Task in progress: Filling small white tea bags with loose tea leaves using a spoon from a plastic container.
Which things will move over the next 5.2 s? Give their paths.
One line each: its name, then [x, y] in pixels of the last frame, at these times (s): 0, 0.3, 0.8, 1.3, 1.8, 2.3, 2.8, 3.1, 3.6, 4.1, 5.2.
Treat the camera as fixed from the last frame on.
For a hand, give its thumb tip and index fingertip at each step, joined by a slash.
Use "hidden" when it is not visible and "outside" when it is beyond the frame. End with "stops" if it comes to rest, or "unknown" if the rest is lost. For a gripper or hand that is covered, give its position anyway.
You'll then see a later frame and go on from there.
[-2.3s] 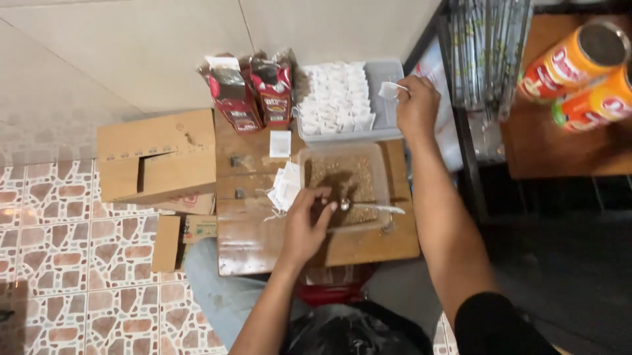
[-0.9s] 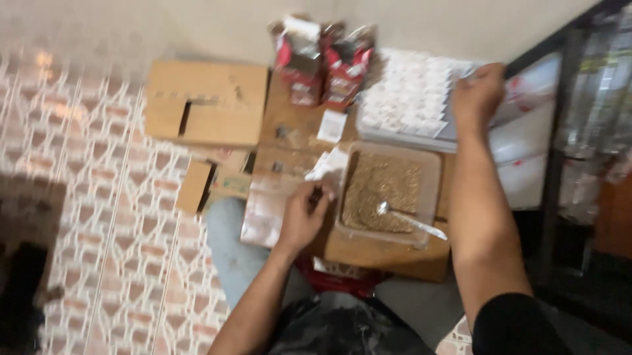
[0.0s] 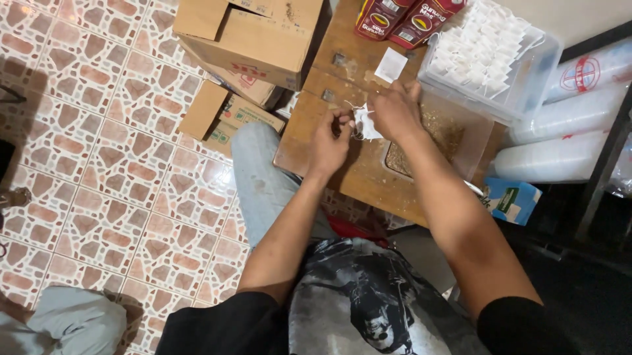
white tea bag: [366, 121] [383, 111] [393, 162] [390, 165] [393, 172] [374, 173] [337, 171] [336, 172] [363, 159] [380, 160] [344, 155]
metal spoon: [468, 184] [468, 184] [468, 184] [468, 184] [468, 184] [468, 184] [402, 172] [398, 174] [434, 166] [422, 160] [399, 182]
left hand: [352, 123]/[348, 112] [362, 107]/[365, 127] [389, 147]/[378, 126] [397, 167]/[389, 159] [409, 196]/[402, 149] [397, 169]/[379, 167] [354, 158]/[341, 166] [355, 161]/[340, 167] [372, 151]/[361, 154] [377, 163]/[375, 156] [355, 141]/[344, 150]
right hand: [371, 116]/[371, 105] [391, 100]/[393, 98] [401, 156]/[401, 154] [406, 170]/[408, 154] [406, 168]/[401, 173] [430, 164]/[423, 163] [409, 170]/[405, 169] [412, 174]/[402, 177] [467, 163]/[451, 168] [447, 151]/[434, 156] [419, 182]/[409, 187]

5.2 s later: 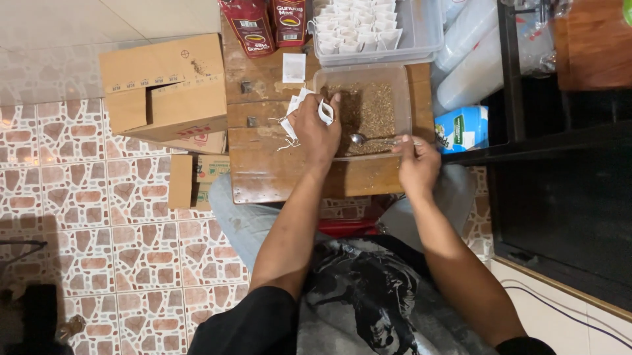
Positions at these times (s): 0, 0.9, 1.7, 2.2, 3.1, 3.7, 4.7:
white tea bag: [326, 112] [368, 113] [359, 111] [330, 118] [358, 116] [367, 119] [330, 108]
metal spoon: [385, 139] [425, 108] [403, 111] [384, 121] [425, 113] [401, 110] [390, 123]
left hand: [337, 97]/[326, 107] [370, 112]/[369, 106] [368, 109]/[360, 104] [342, 102]/[332, 113] [364, 104]/[355, 108] [374, 114]/[370, 110] [343, 92]/[333, 100]
right hand: [406, 137]/[395, 144] [454, 97]/[441, 107] [429, 107]/[417, 104] [406, 126]/[396, 125] [458, 111]/[444, 113] [420, 95]/[411, 98] [412, 126]/[404, 126]

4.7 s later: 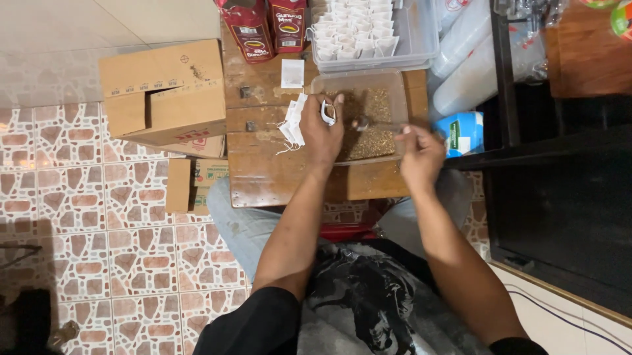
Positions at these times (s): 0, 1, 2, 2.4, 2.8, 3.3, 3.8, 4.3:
white tea bag: [328, 112] [358, 118] [353, 118] [349, 111] [368, 113] stops
metal spoon: [387, 127] [418, 113] [422, 110] [398, 141] [394, 142] [387, 144] stops
left hand: [341, 97]/[331, 104] [367, 114]/[359, 113] [368, 108]/[356, 111] [362, 118]/[346, 103] [377, 130]/[370, 100] [364, 112]/[365, 110] [359, 107]/[359, 104] [357, 105]/[357, 103]
right hand: [409, 130]/[400, 130] [447, 104]/[437, 106] [451, 103]/[441, 106] [416, 139]/[420, 134] [378, 114]/[378, 112] [378, 112]/[377, 114] [378, 109]/[382, 108] [379, 104]/[379, 104]

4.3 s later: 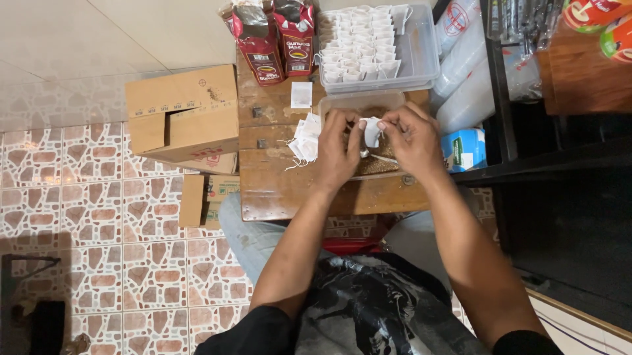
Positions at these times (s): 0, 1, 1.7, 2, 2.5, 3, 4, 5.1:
white tea bag: [371, 131] [372, 127] [369, 127] [375, 125] [383, 128] [377, 125] [383, 129] [384, 125]
left hand: [361, 123]/[361, 122] [372, 127]/[369, 123] [380, 135]/[376, 121] [388, 141]/[380, 110] [378, 122]/[378, 120] [373, 127]/[373, 123] [378, 124]/[373, 123] [380, 117]/[384, 117]
right hand: [382, 123]/[382, 123] [387, 125]/[385, 119] [386, 123]/[385, 120] [391, 119]/[389, 115] [395, 119]/[392, 120] [387, 124]/[387, 120] [388, 123]/[386, 124] [395, 119]/[399, 116]

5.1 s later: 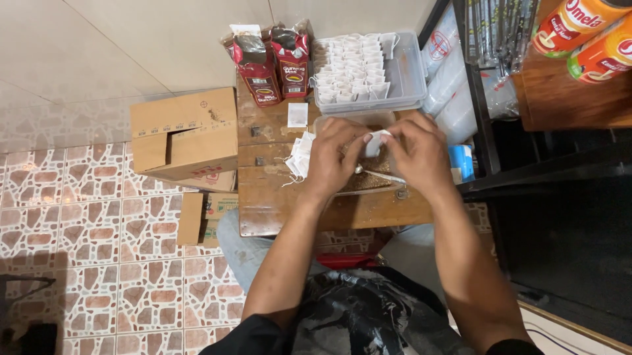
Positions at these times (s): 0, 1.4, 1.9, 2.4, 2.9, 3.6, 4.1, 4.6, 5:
left hand: [370, 135]/[373, 136] [371, 133]/[371, 134] [383, 152]/[375, 143] [376, 137]/[372, 138] [378, 139]/[373, 138] [376, 137]/[377, 136] stops
right hand: [384, 137]/[387, 134] [382, 142]/[379, 139] [385, 135]/[384, 134] [388, 138]/[383, 132] [381, 136]/[382, 136] [382, 138]/[382, 138] [384, 134]/[384, 134] [380, 139]/[381, 140] [378, 142]/[378, 144]

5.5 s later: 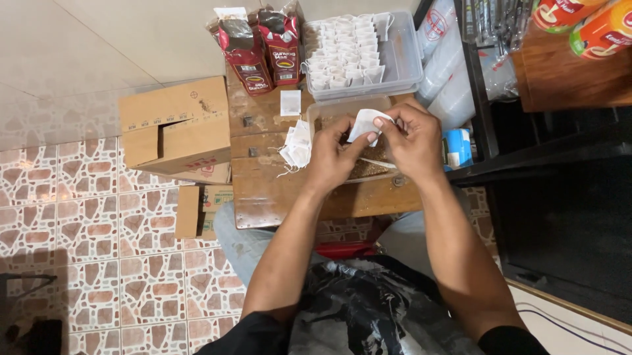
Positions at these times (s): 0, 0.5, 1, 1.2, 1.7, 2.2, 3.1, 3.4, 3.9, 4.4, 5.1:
white tea bag: [367, 125] [372, 131] [370, 134] [372, 134] [368, 128] [372, 129] [371, 128] [371, 127] [370, 129] [387, 71] [385, 23]
left hand: [375, 132]/[369, 128] [371, 119]/[371, 115] [366, 124]/[362, 125] [369, 129]/[361, 129] [377, 135]/[370, 132] [372, 126]/[367, 117] [385, 138]/[375, 135] [387, 135]/[374, 128] [375, 135]/[370, 125] [352, 133]/[340, 120] [335, 144]/[332, 135]
right hand: [378, 119]/[379, 122] [377, 120]/[377, 122] [374, 125]/[374, 126] [375, 125]/[377, 128] [378, 121]/[380, 124] [379, 121]/[381, 124] [383, 121]/[383, 123] [383, 120]/[382, 124] [381, 121]/[380, 123] [391, 76]/[396, 70] [385, 34]/[391, 14]

